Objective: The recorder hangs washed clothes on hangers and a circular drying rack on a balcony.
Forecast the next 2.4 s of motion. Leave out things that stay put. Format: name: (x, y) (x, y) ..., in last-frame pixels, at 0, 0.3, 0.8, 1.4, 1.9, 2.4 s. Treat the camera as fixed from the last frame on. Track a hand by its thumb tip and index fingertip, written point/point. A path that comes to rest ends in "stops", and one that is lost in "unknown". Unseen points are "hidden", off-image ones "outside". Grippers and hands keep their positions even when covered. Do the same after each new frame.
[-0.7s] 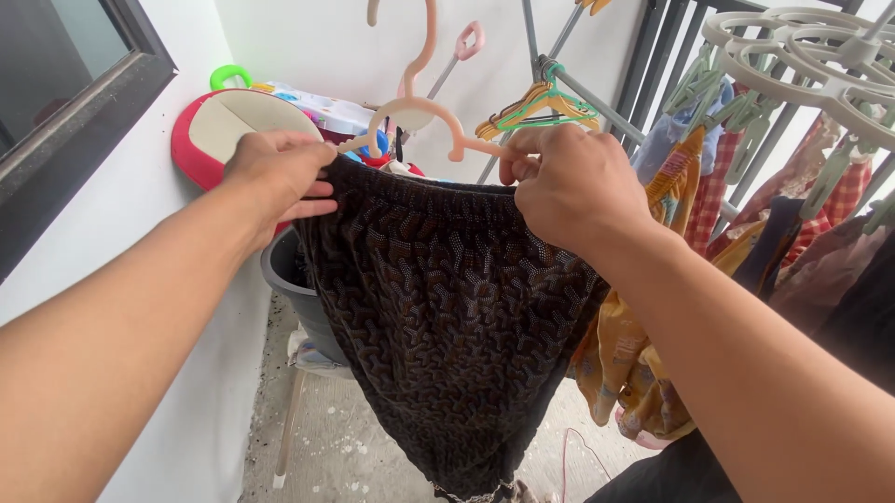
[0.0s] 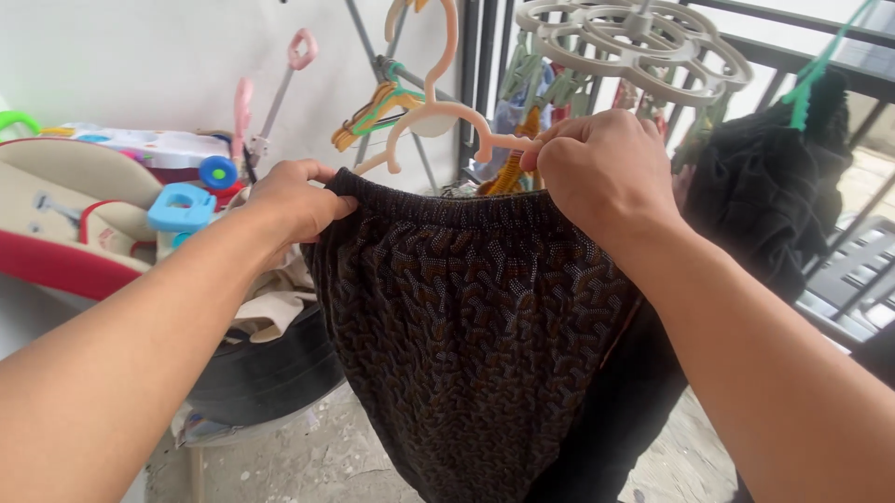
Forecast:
peach plastic hanger: (436, 110) (534, 117) (686, 145) (870, 208) outside outside
dark brown patterned pants: (461, 342) (513, 355) (588, 380) (720, 471) outside outside
left hand: (354, 208)/(344, 185) (426, 197)/(418, 181) (536, 194)/(533, 174) (650, 249)/(657, 227) (765, 248)/(822, 187) (789, 268)/(789, 230)
right hand: (569, 157)/(528, 167) (663, 174)/(632, 186) (828, 248)/(784, 252) outside outside outside

